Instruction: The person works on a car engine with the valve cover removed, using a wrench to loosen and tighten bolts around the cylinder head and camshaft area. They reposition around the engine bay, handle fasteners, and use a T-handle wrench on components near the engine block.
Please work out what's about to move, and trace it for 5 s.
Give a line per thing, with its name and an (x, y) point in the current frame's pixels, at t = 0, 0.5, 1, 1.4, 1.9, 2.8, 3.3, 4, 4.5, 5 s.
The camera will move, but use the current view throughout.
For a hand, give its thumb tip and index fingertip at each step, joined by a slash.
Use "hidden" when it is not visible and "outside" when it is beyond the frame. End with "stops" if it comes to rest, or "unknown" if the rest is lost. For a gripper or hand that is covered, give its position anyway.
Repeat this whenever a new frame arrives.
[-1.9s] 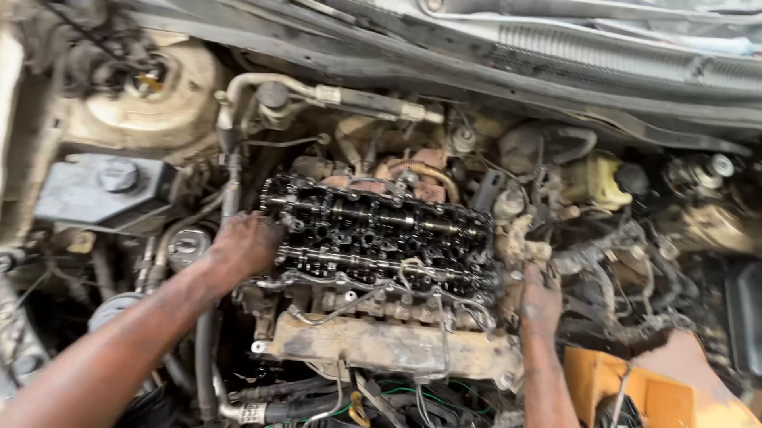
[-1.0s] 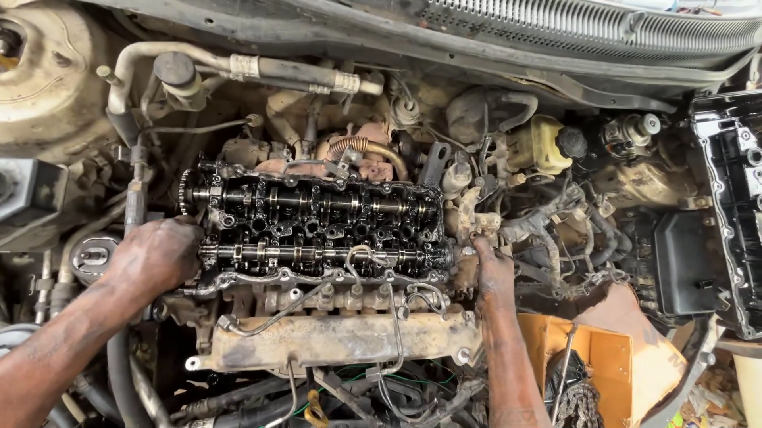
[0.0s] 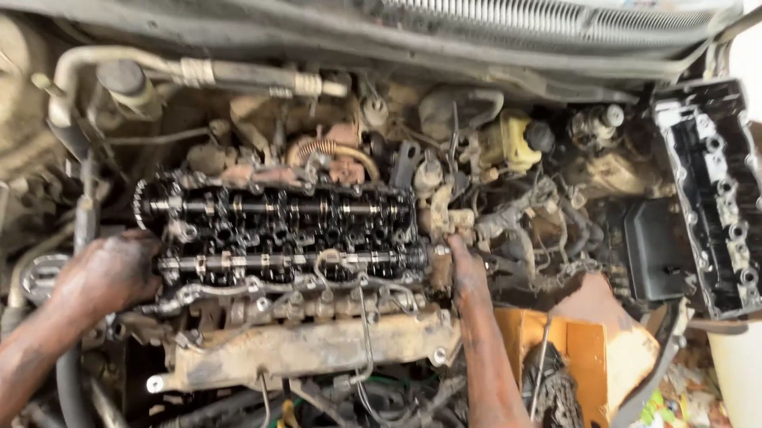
left hand: (150, 280)/(164, 251) (137, 277)/(143, 238) (149, 283)/(129, 240) (144, 284)/(105, 253) (169, 287)/(132, 257) (190, 280)/(154, 263) (198, 286)/(156, 254) (192, 295)/(156, 246) (194, 295)/(156, 246) (187, 291)/(155, 254)
right hand: (455, 235)/(441, 250) (461, 313)/(476, 296) (453, 324)/(471, 298) (401, 282)/(418, 262) (394, 297)/(416, 273) (399, 292)/(425, 267) (392, 292)/(418, 270) (399, 295)/(434, 266) (392, 298)/(419, 294) (394, 293)/(424, 280)

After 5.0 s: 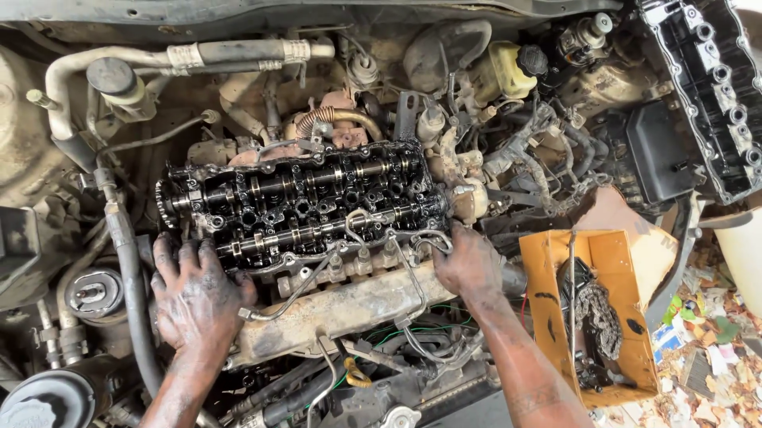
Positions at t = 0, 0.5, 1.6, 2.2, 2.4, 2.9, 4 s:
T-handle socket wrench: (571, 300) (571, 300) (571, 300) (571, 300) (571, 300) (602, 270) (645, 316)
left hand: (241, 282)/(204, 251) (241, 282)/(199, 246) (232, 288)/(196, 263) outside (425, 427)/(413, 403) outside outside
right hand: (433, 247)/(457, 231) (433, 245)/(458, 232) (438, 252)/(457, 237) (442, 248)/(458, 242) (452, 250)/(456, 260) (594, 240)/(602, 238) (684, 261)/(662, 255)

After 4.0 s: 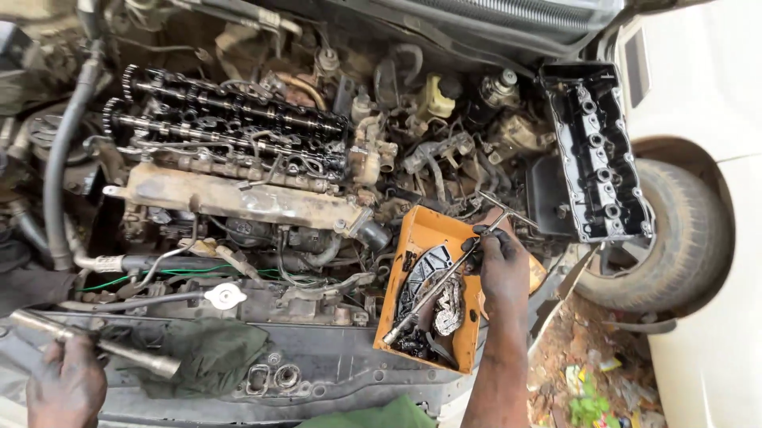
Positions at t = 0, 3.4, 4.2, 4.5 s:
T-handle socket wrench: (448, 276) (392, 108) stops
steel socket extension bar: (95, 342) hidden (456, 164) (452, 152)
left hand: (86, 343)/(94, 349) (371, 145)/(382, 116) (369, 155)/(380, 125) (373, 148)/(376, 123)

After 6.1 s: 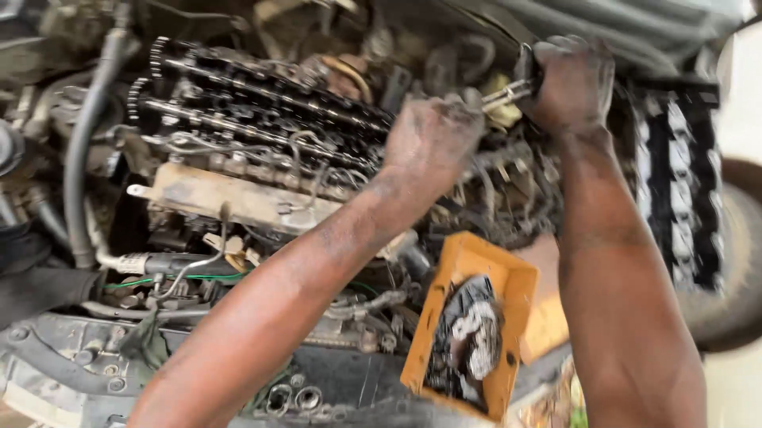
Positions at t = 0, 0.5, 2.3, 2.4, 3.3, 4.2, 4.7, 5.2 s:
T-handle socket wrench: (458, 117) (443, 91) (442, 115) (446, 113) (431, 106) (447, 112) (409, 111) (445, 93)
steel socket extension bar: (514, 90) (564, 156) hidden hidden (452, 158) (490, 144) (531, 129) (408, 341)
left hand: (452, 144)/(460, 105) (429, 91)/(439, 79) (423, 92)/(454, 108) (427, 103)/(463, 111) (422, 93)/(470, 97) (466, 76)/(459, 83) (412, 105)/(416, 108) (457, 100)/(472, 77)
right hand: (516, 87)/(539, 72) (560, 163)/(574, 162) unknown

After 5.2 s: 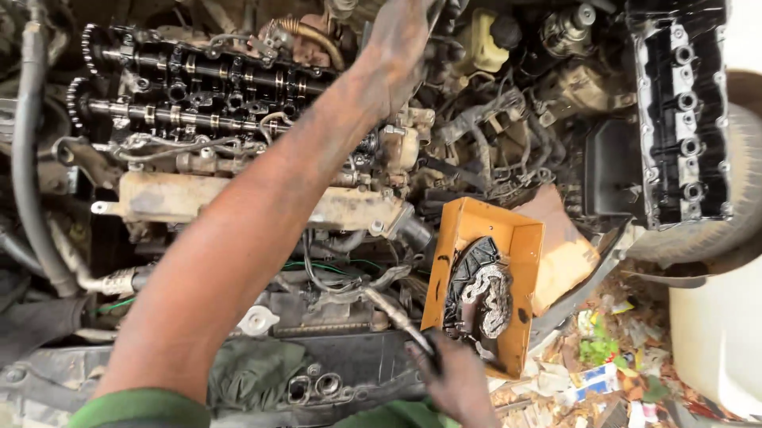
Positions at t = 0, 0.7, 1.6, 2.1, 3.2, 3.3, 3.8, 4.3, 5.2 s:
T-handle socket wrench: (421, 53) (391, 76) (417, 80) (403, 59) (418, 64) (414, 67) (401, 56) (398, 47) (405, 70)
steel socket extension bar: (407, 325) (319, 381) hidden hidden hidden hidden hidden hidden hidden
left hand: (436, 61)/(450, 31) (393, 90)/(398, 58) (398, 114)/(410, 67) (383, 104)/(396, 61) (405, 101)/(413, 68) (404, 105)/(415, 71) (405, 92)/(411, 66) (400, 89)/(404, 62) (392, 113)/(408, 70)
right hand: (422, 348)/(433, 335) (354, 388)/(348, 364) (467, 221)/(478, 199) (431, 81)/(438, 66) (434, 10)/(443, 52) (422, 6)/(429, 41) (408, 20)/(420, 33) (410, 35)/(415, 60) (408, 59)/(407, 23)

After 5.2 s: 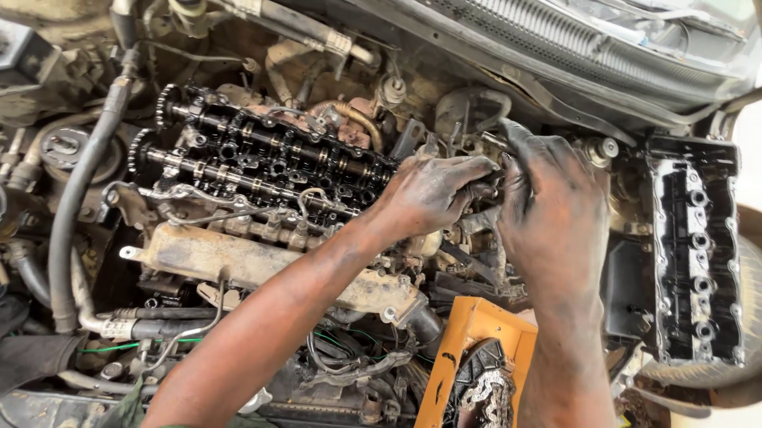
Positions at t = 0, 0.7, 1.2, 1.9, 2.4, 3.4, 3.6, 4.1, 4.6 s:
T-handle socket wrench: (495, 166) (486, 197) (490, 200) (499, 209) (499, 208) (495, 210) (495, 205) (501, 209) (483, 176)
left hand: (466, 196)/(492, 163) (463, 225)/(487, 196) (470, 222)/(483, 202) (479, 215)/(490, 198) (482, 223)/(492, 199) (482, 214)/(486, 182) (473, 221)/(488, 193) (483, 218)/(489, 206) (448, 207)/(471, 167)
right hand: (510, 166)/(515, 133) (504, 193)/(509, 165) (515, 178)/(506, 165) (515, 203)/(501, 206) (520, 187)/(543, 132) (539, 190)/(556, 153) (528, 185)/(522, 159) (537, 187)/(526, 182) (447, 244)/(459, 236)

